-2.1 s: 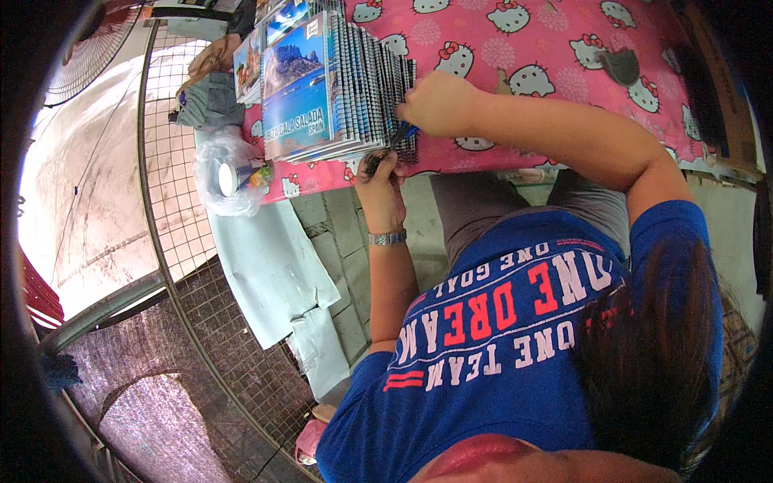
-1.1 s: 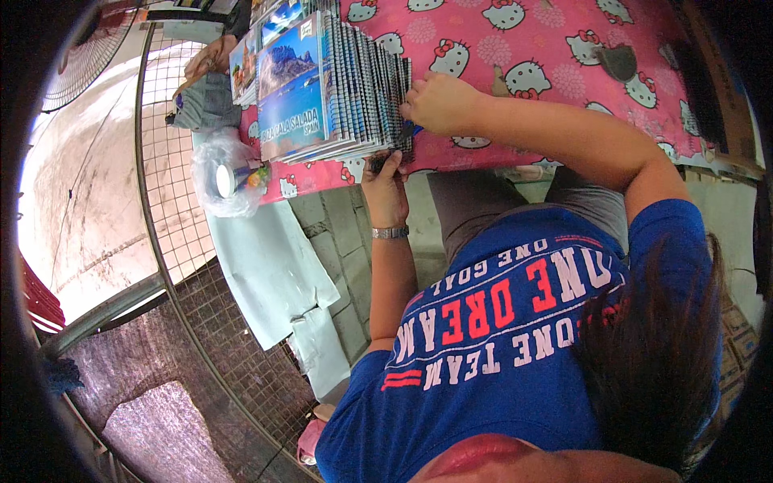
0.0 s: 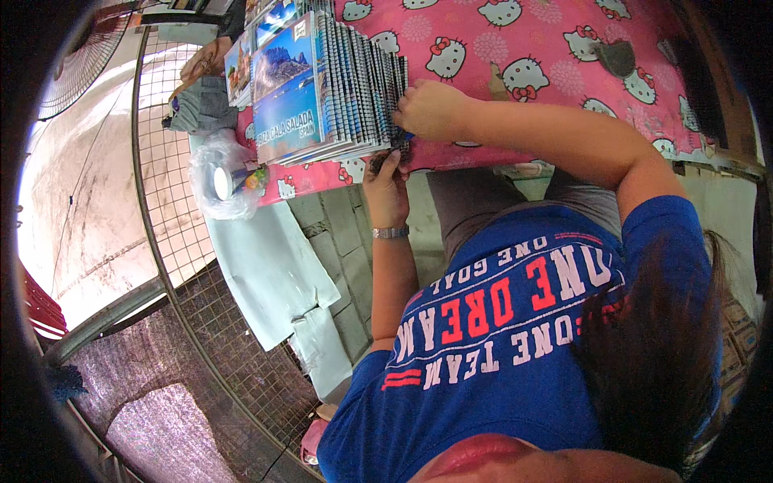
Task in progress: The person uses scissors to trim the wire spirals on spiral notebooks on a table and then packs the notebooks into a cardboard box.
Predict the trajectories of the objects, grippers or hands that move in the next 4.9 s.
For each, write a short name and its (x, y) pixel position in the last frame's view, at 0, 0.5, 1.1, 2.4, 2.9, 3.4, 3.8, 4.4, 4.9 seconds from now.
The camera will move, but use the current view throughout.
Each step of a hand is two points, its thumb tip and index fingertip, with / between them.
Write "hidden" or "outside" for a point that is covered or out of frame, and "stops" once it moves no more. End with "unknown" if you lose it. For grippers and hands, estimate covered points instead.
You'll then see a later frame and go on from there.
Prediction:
blue-handled wire cutters: (405, 135) (409, 135) (419, 128) (419, 136) (419, 140) (417, 145) (451, 124) (476, 123) (421, 154)
clump of black wire clippings: (378, 162) (383, 164) (377, 170) (391, 163) (395, 161) (394, 158) (403, 189) hidden hidden
left hand: (393, 154)/(388, 151) (400, 154)/(395, 151) (396, 157)/(392, 156) (412, 156)/(406, 153) (414, 155)/(405, 154) (412, 153)/(400, 150) (397, 175)/(399, 171) (195, 198)/(205, 202) (243, 149)/(262, 135)
right hand: (416, 123)/(414, 116) (424, 125)/(423, 118) (429, 121)/(433, 116) (435, 126)/(438, 123) (434, 132)/(439, 128) (431, 139)/(435, 136) (463, 129)/(455, 110) (484, 127)/(477, 105) (406, 165)/(409, 134)

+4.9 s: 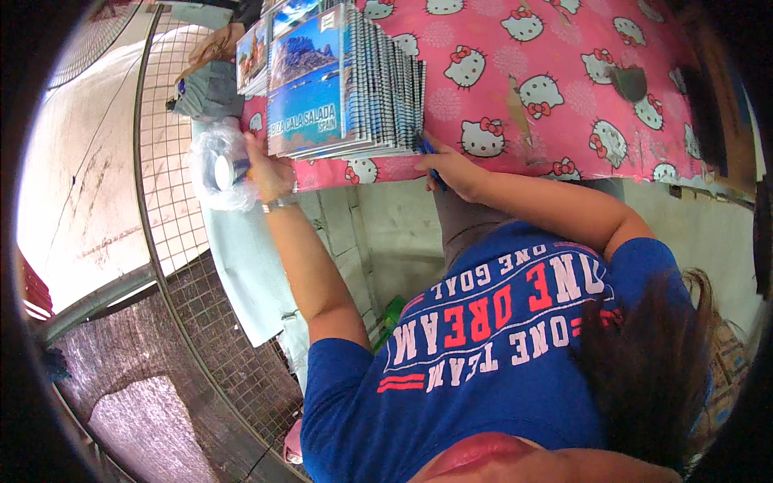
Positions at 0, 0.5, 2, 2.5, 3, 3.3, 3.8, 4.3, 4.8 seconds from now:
blue-handled wire cutters: (431, 159) (437, 137) (406, 144) (410, 137) (411, 136) (415, 128) (417, 135) stops
left hand: (250, 137)/(270, 125) (284, 152)/(301, 141) (358, 100)/(339, 79) (363, 106)/(342, 64) (371, 111)/(349, 50) stops
right hand: (416, 168)/(420, 138) (427, 156)/(424, 115) (404, 159)/(396, 139) (407, 160)/(400, 144) (413, 161)/(400, 141) (408, 148)/(406, 128) (414, 157)/(407, 137) (420, 157)/(413, 142) (419, 162)/(410, 144)

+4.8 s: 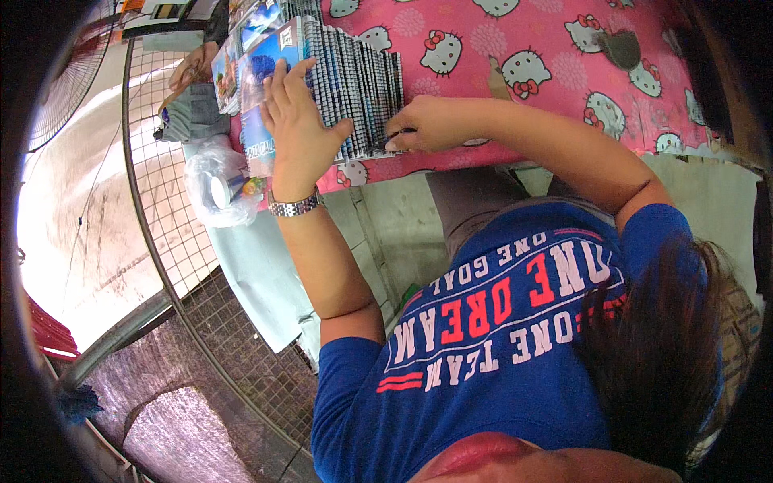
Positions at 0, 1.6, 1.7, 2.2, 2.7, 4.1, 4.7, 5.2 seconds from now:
blue-handled wire cutters: (397, 136) (411, 129) (413, 133) (418, 140) (415, 136) (408, 135) (411, 141) (416, 137)
right hand: (405, 161)/(394, 142) (414, 154)/(404, 133) (417, 155)/(404, 128) (425, 159)/(409, 131) (417, 155)/(403, 126) (408, 159)/(402, 136) (416, 156)/(405, 132) (415, 150)/(409, 129)

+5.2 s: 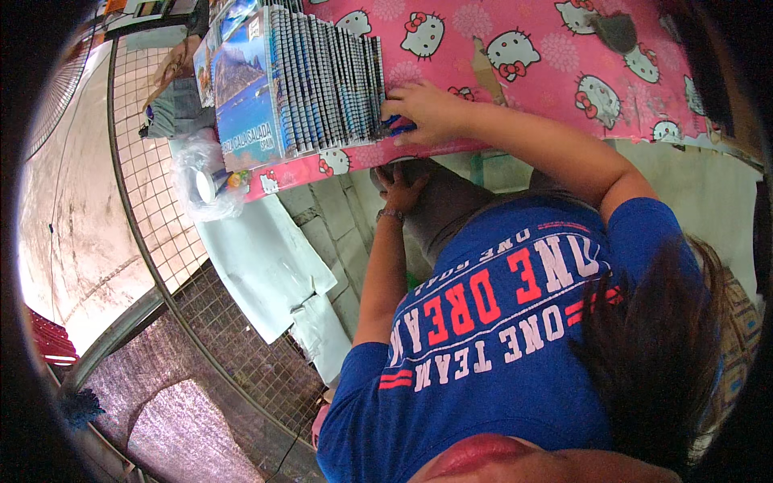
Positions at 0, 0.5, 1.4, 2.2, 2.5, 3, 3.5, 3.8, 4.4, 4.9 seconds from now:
blue-handled wire cutters: (397, 124) (395, 130) (390, 125) (393, 131) (393, 131) (392, 132) (392, 132) (391, 132) (400, 146) (393, 134)
right hand: (397, 138)/(389, 116) (399, 144)/(388, 121) (396, 148)/(393, 130) (400, 139)/(388, 117) (402, 144)/(395, 122) (408, 140)/(394, 119) (407, 133)/(402, 121) (402, 125)/(400, 119) (412, 143)/(396, 127) (404, 144)/(395, 125)

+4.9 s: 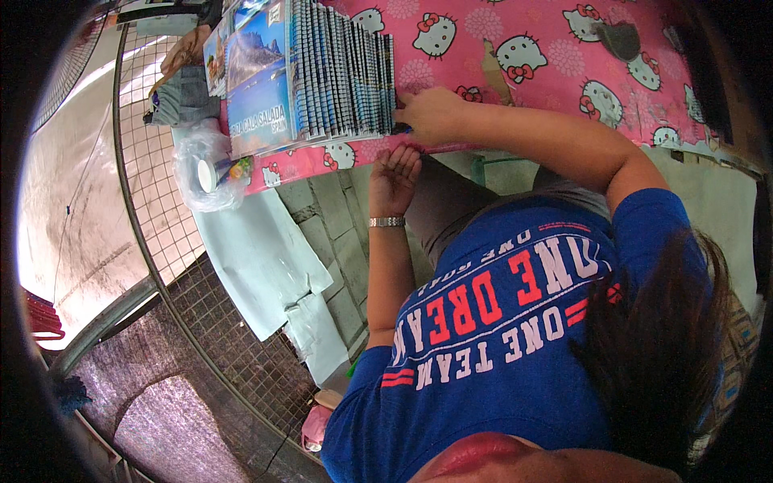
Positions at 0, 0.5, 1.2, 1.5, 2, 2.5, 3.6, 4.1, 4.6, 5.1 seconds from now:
blue-handled wire cutters: (402, 128) (410, 122) (402, 125) (460, 55) (451, 75) stops
left hand: (378, 152)/(399, 146) (381, 150)/(402, 144) (359, 157)/(374, 157) (181, 164)/(197, 139) (240, 73)/(256, 77) (222, 84)/(250, 83) (236, 74)/(256, 80) (237, 77)/(254, 81) (232, 77)/(254, 80) (227, 83)/(245, 78)
right hand: (412, 139)/(404, 120) (420, 136)/(410, 111) (413, 136)/(413, 122) (386, 80)/(383, 70) (333, 44)/(334, 64) (303, 55)/(306, 65) (337, 84)/(326, 65) (311, 61)/(312, 62) (266, 42)/(289, 40) (241, 83)/(293, 24)

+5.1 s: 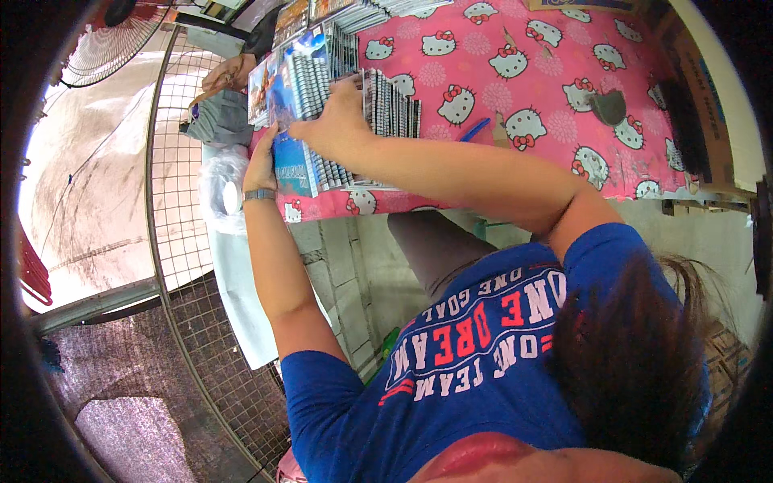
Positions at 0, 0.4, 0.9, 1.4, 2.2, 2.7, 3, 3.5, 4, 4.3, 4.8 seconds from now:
bundle of blue Ibiza spiral notebooks: (303, 121) (261, 165) (281, 129) (378, 32) (372, 58) (381, 52) stops
bundle of spiral notebooks with blue front and sepia back: (374, 106) (374, 106) (374, 106) (374, 106) (342, 138) (338, 129) (338, 124) (336, 127) (277, 147) (358, 284) (451, 185)
left hand: (274, 123)/(288, 122) (233, 171)/(244, 160) (253, 181)/(255, 150) (300, 97)/(271, 86) (330, 128)/(304, 120) (308, 123)/(314, 130) (306, 122)/(317, 130) (308, 121)/(312, 131) (245, 160)/(275, 137) (337, 230)/(369, 210) (336, 216)/(377, 195)
right hand: (294, 126)/(343, 84) (250, 181)/(278, 117) (329, 162)/(313, 91) (396, 34)/(391, 42) (373, 59)/(386, 59) (337, 173)/(378, 128) (321, 181)/(361, 128) (340, 131)/(378, 115) (288, 205)/(303, 134) (363, 206)/(365, 218) (491, 144)/(474, 150)

